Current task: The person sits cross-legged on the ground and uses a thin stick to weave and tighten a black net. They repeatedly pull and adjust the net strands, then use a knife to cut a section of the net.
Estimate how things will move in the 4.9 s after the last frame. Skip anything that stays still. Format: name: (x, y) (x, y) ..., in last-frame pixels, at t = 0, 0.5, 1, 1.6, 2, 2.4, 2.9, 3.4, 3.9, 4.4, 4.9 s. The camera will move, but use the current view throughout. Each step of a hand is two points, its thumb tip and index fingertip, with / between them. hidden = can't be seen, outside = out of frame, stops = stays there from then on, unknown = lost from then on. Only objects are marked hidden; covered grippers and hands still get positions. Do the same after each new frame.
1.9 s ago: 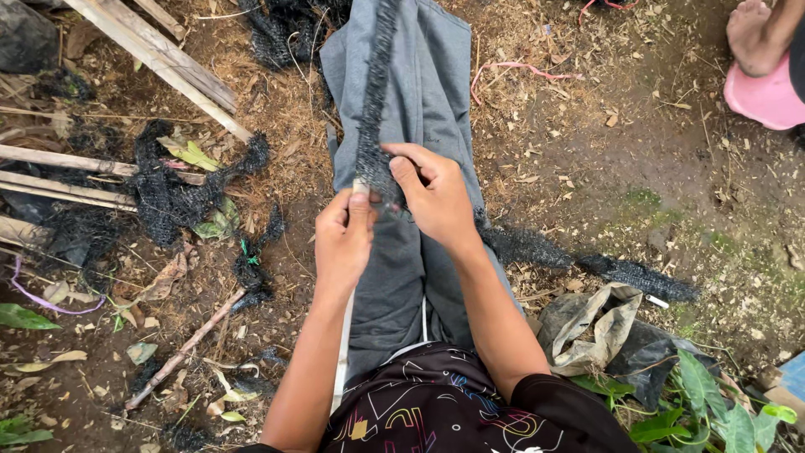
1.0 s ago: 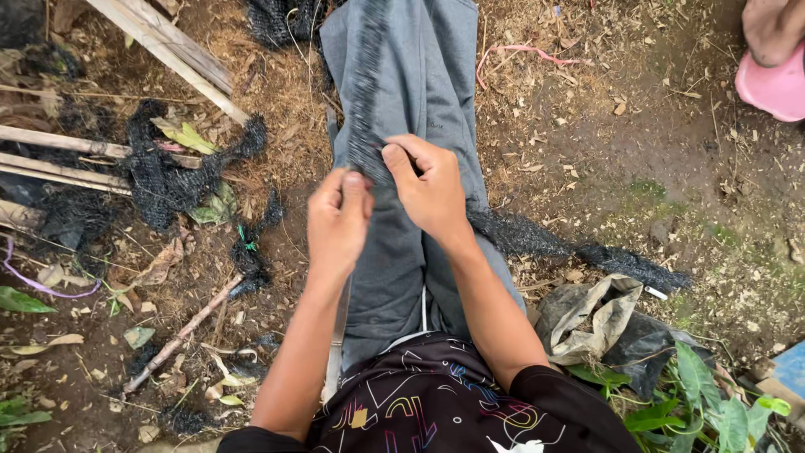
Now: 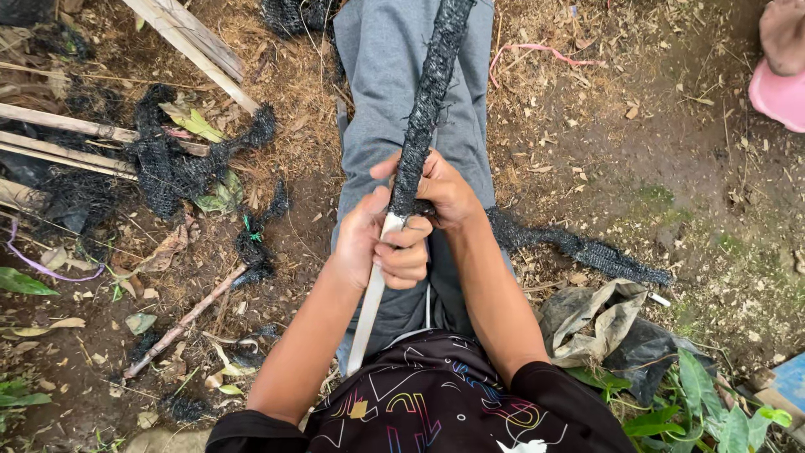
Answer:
thin bamboo stick: (398, 214) (387, 171) (341, 141) (338, 140) (342, 150) (375, 132) (381, 149) (385, 176) (385, 161) (369, 135) (384, 178)
long black net strip: (513, 233) (525, 230) (511, 226) (507, 226) (494, 223) (503, 230) (505, 222) (507, 220) (501, 216) (498, 216) (506, 217)
left hand: (377, 183)/(381, 239) (394, 177)/(398, 191) (349, 162)/(345, 168) (337, 151)/(359, 147) (330, 122)/(346, 109) (384, 131)/(384, 120) (390, 153)/(375, 132) (367, 156)/(399, 187) (381, 175)/(365, 143) (359, 163)/(357, 124) (370, 180)/(385, 146)
right hand: (401, 182)/(379, 168) (404, 136)/(392, 138) (400, 147)/(398, 153) (397, 150)/(396, 154) (387, 145)/(386, 148) (398, 135)/(404, 115) (400, 141)/(408, 153) (390, 137)/(407, 156) (396, 131)/(410, 152) (393, 148)/(395, 151) (392, 159)/(382, 141)

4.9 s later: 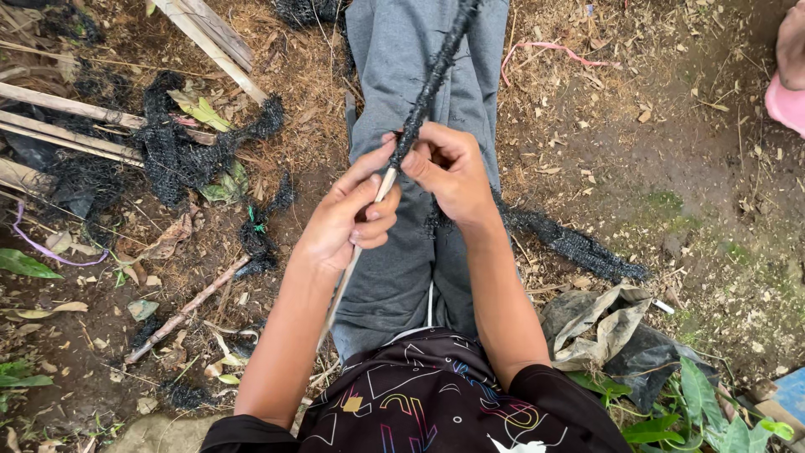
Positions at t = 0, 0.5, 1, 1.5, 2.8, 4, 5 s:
thin bamboo stick: (391, 174) (380, 161) (366, 182) (383, 178) (373, 182) (367, 159) (359, 154)
long black net strip: (513, 218) (499, 213) (515, 220) (518, 221) (515, 220) (486, 213) (501, 213)
left hand: (377, 176)/(393, 141) (376, 169)/(378, 140) (365, 179)/(371, 166) (370, 171)/(376, 172) (362, 167)/(379, 198) (363, 162)/(376, 179) (354, 160)/(360, 190)
right hand: (400, 155)/(391, 136) (389, 149)/(397, 151) (387, 168)/(395, 147) (390, 160)/(416, 165) (380, 174)/(382, 165) (378, 163)/(382, 162) (395, 149)/(400, 147)

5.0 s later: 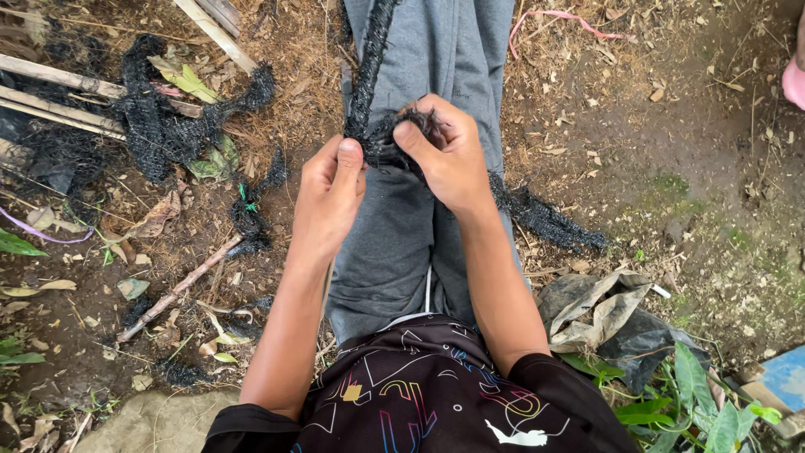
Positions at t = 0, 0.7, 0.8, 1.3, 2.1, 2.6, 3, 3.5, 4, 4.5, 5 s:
thin bamboo stick: (356, 132) (366, 134) (357, 133) (363, 129) (371, 148) (354, 138) (315, 112) (313, 123) (315, 121) (323, 121) (378, 68)
long black net strip: (506, 199) (492, 194) (490, 194) (487, 192) (488, 191) (476, 191) (472, 193) (366, 168) (366, 173) (362, 188) (420, 158)
left hand: (350, 139)/(357, 172) (357, 138)/(373, 139) (349, 128)/(356, 125) (362, 128)/(367, 126) (363, 129)/(369, 139) (372, 132)/(347, 117) (325, 110)/(314, 92) (304, 110)/(320, 109) (337, 113)/(342, 112) (294, 80)/(335, 91) outside/(407, 20)
right hand: (395, 127)/(400, 125) (394, 120)/(410, 126) (392, 121)/(407, 131) (392, 118)/(400, 126) (379, 127)/(387, 127) (378, 130)/(382, 130) (354, 182)/(376, 163) (382, 161)/(390, 161) (381, 154)/(390, 156) (377, 160)/(391, 161) (394, 104)/(391, 95)

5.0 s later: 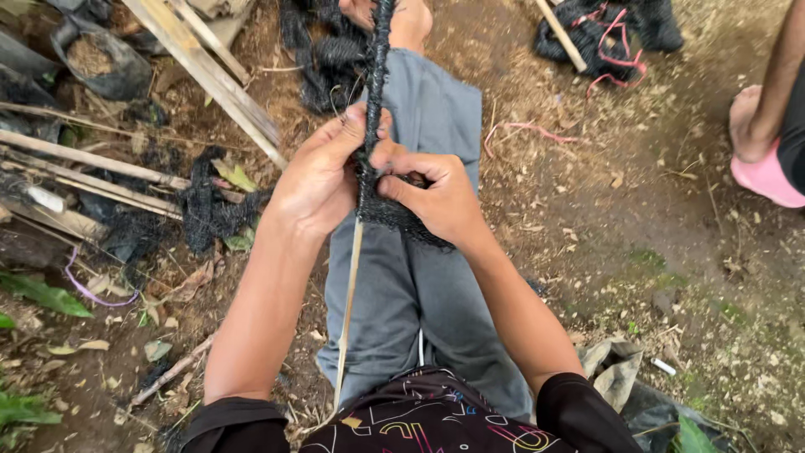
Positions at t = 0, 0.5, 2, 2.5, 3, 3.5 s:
thin bamboo stick: (369, 157) (360, 160) hidden (265, 171) (310, 165) (338, 167)
long black net strip: (402, 220) (401, 196) (400, 220) (399, 257) (408, 254) (428, 259)
left hand: (353, 101)/(385, 128) (359, 36)/(395, 96) unknown
right hand: (381, 182)/(381, 177) (418, 198)/(435, 195) (520, 241)/(520, 237) (540, 232)/(549, 234) (542, 246)/(569, 254) (655, 259)/(667, 264)

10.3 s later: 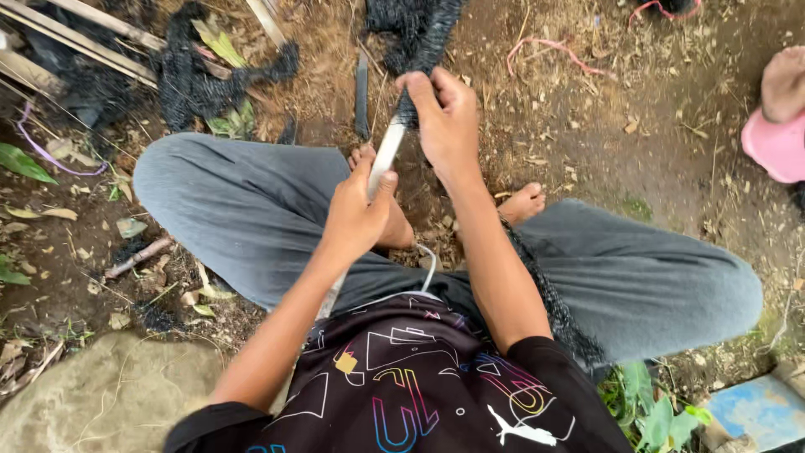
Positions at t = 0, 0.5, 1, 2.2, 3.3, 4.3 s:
thin bamboo stick: (399, 123) (384, 120) (418, 48) (370, 156) (384, 153) (398, 177)
long black net strip: (518, 248) (454, 203) (465, 155) (431, 206) (442, 227) (440, 231)
left hand: (389, 171)/(378, 153) (373, 168)/(380, 174) (390, 134)/(395, 137) (354, 190)/(364, 201) (378, 175)/(386, 189) (382, 165)/(397, 218)
right hand: (408, 63)/(399, 83) (410, 90)/(404, 75) outside (412, 142)/(420, 152) (399, 135)/(396, 137) (413, 148)/(395, 157)

